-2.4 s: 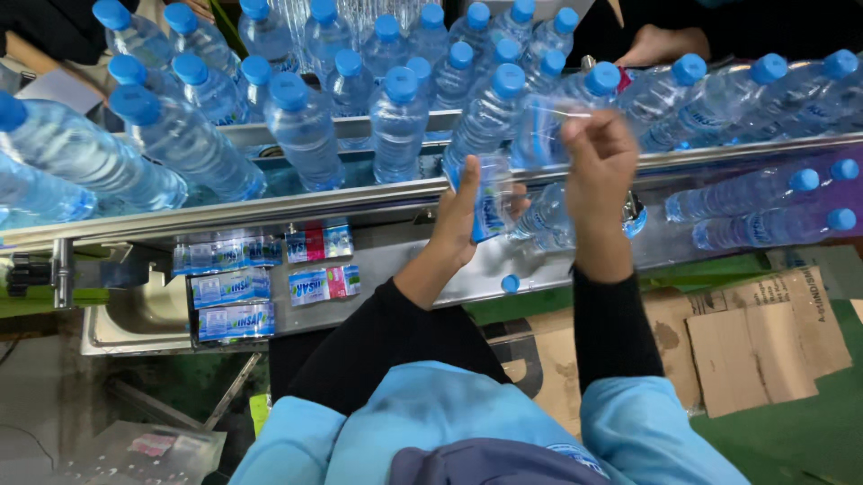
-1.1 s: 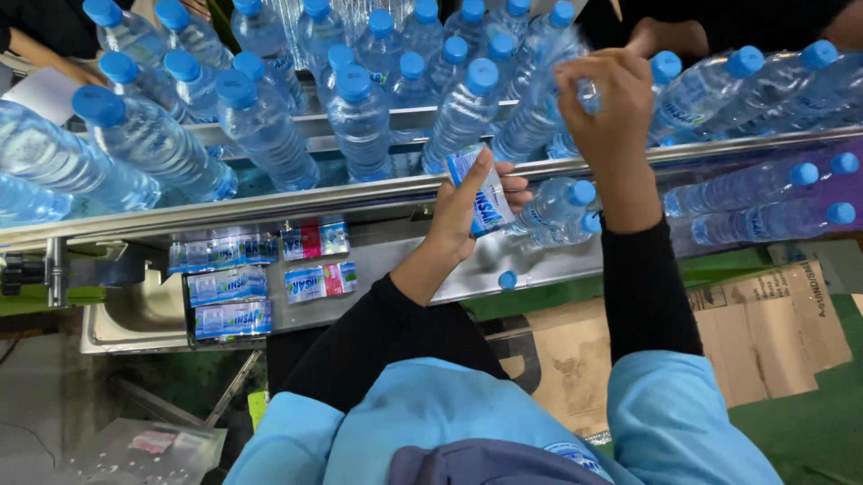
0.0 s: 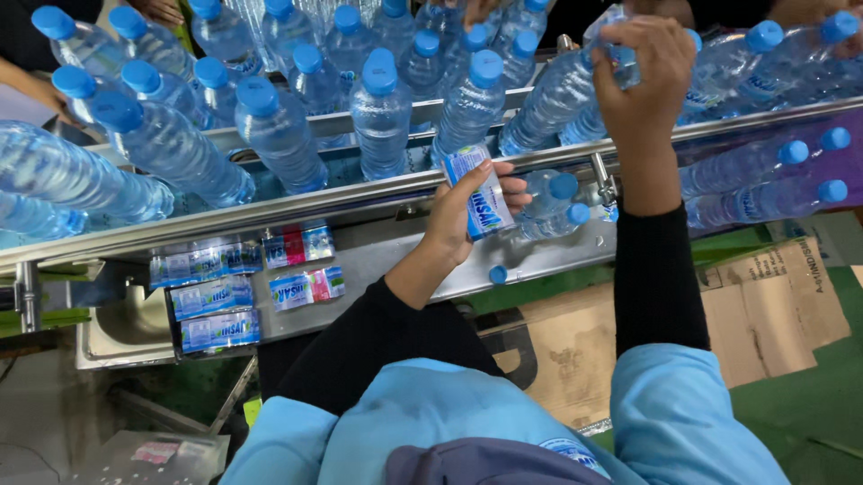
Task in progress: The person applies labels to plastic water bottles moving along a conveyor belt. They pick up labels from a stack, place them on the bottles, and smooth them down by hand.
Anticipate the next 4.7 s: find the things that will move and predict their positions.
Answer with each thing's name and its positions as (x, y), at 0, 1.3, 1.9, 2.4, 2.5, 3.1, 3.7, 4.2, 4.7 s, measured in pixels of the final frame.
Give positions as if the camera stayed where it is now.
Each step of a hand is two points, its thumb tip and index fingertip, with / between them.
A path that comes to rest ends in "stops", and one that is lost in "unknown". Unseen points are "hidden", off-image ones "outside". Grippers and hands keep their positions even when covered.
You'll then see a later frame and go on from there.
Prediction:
stack of blue bottle labels: (479, 191) (458, 192) (450, 187) (451, 186) (452, 189) (453, 181) (434, 183) (446, 190) (434, 183)
blue label sleeve: hidden hidden (446, 169) (519, 53) (538, 63) hidden hidden hidden hidden
left hand: (489, 165)/(511, 169) (444, 152)/(482, 161) (461, 156)/(461, 153) (457, 169)/(480, 162) (459, 171)/(483, 165) (479, 162)/(471, 162) (447, 165)/(461, 153) (442, 152)/(469, 157) (443, 161)/(458, 152)
right hand: (602, 40)/(604, 38) (467, 67)/(472, 62) (471, 170)/(476, 174) (509, 67)/(512, 62) (522, 62)/(533, 54) (469, 177)/(525, 111) (450, 98)/(494, 28) (498, 134)/(510, 133) (476, 100)/(537, 22)

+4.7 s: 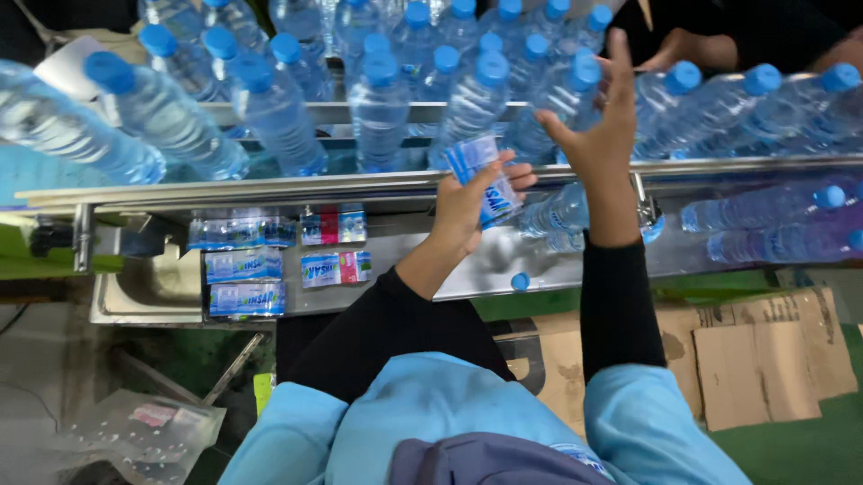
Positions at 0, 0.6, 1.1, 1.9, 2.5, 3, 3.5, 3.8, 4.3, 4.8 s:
stack of blue bottle labels: (485, 182) (459, 192) (474, 190) (504, 192) (489, 197) (443, 192) (379, 206) (371, 197) (393, 202) (384, 196)
blue label sleeve: hidden (519, 96) (560, 63) hidden hidden hidden hidden hidden hidden hidden
blue label sleeve: hidden hidden hidden hidden hidden hidden hidden hidden (416, 150) (446, 58)
left hand: (500, 162)/(512, 155) (451, 151)/(488, 173) (465, 148)/(506, 169) (505, 152)/(537, 176) (503, 187)/(522, 181) (467, 177)/(470, 197) (357, 165)/(399, 178) (381, 188)/(395, 172) (373, 173)/(421, 173) (381, 171)/(412, 172)
right hand: (540, 108)/(618, 39) (541, 90)/(536, 90) (548, 63)/(541, 69) (585, 131)/(597, 133) (582, 108)/(655, 51) (613, 138)/(667, 120) (353, 68)/(353, 65) (373, 127)/(400, 31) (442, 142)/(444, 140) (488, 56)/(470, 45)

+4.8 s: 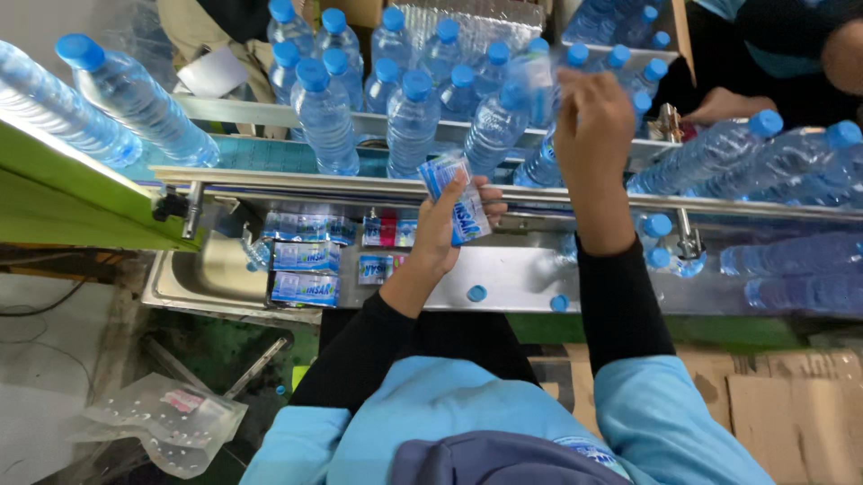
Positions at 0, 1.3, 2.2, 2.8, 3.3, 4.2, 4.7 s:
stack of blue bottle labels: (458, 199) (507, 203) (560, 204) (604, 205) (576, 204) (525, 205) (517, 202)
blue label sleeve: hidden hidden hidden (641, 191) (689, 125) hidden hidden
left hand: (462, 176)/(485, 182) (524, 191)/(533, 186) (569, 172)/(595, 192) (627, 173)/(634, 196) (596, 195)/(611, 186) (527, 166)/(559, 191) (531, 187)/(529, 191)
right hand: (571, 85)/(557, 75) (612, 137)/(701, 112) (670, 107)/(684, 92) (669, 188)/(683, 194) (699, 115)/(734, 91) (562, 107)/(568, 99) (572, 193)/(621, 157)

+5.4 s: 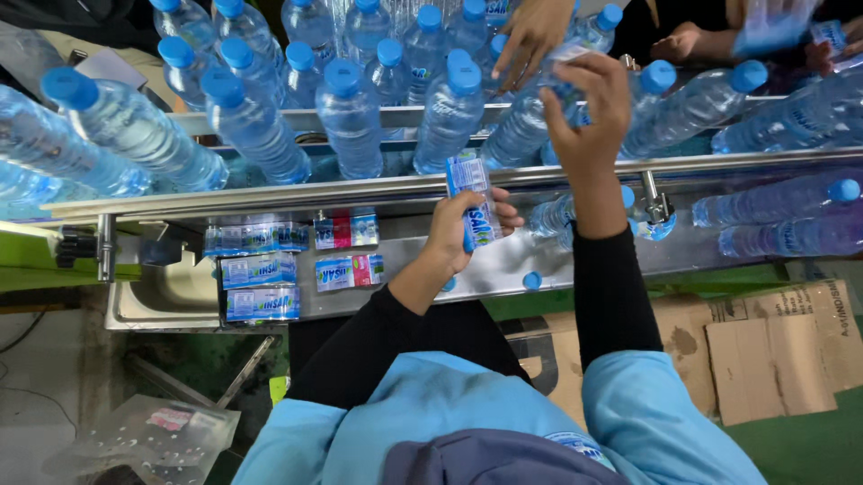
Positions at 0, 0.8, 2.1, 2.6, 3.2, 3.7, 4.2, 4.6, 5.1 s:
stack of blue bottle labels: (475, 202) (501, 195) (480, 198) (489, 192) (498, 202) (508, 192) (479, 194) (477, 185) (483, 192)
left hand: (484, 200)/(506, 197) (527, 176)/(529, 179) (496, 185)/(513, 178) (508, 173)/(503, 170) (502, 168)/(533, 191) (527, 182)/(521, 179) (488, 185)/(513, 184) (504, 169)/(495, 167) (492, 180)/(520, 181)
right hand: (545, 83)/(555, 71) (601, 125)/(699, 81) (534, 73)/(543, 57) (536, 170)/(581, 134) (577, 65)/(590, 47) (530, 192)/(557, 163) (518, 70)/(527, 60) (536, 149)/(623, 103) (549, 73)/(559, 60)

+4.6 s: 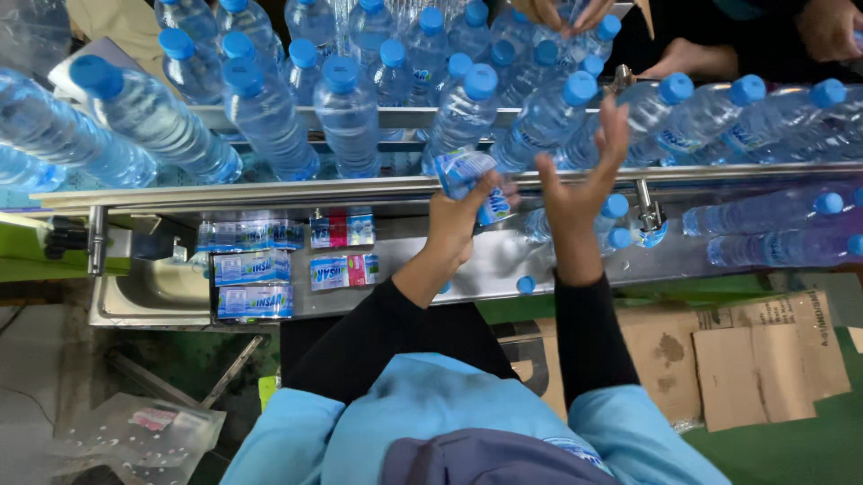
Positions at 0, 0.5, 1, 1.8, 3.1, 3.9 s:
stack of blue bottle labels: (477, 189) (482, 196) (491, 192) (477, 205) (494, 195) (469, 201)
left hand: (504, 174)/(495, 172) (492, 185)/(519, 186) (503, 183)/(523, 176) (475, 166)/(509, 194) (503, 181)/(523, 178) (474, 188)/(507, 184)
right hand: (538, 156)/(624, 113) (552, 81)/(563, 68) (592, 94)/(637, 52) (569, 120)/(582, 126) (564, 98)/(613, 49) (505, 75)/(513, 70)

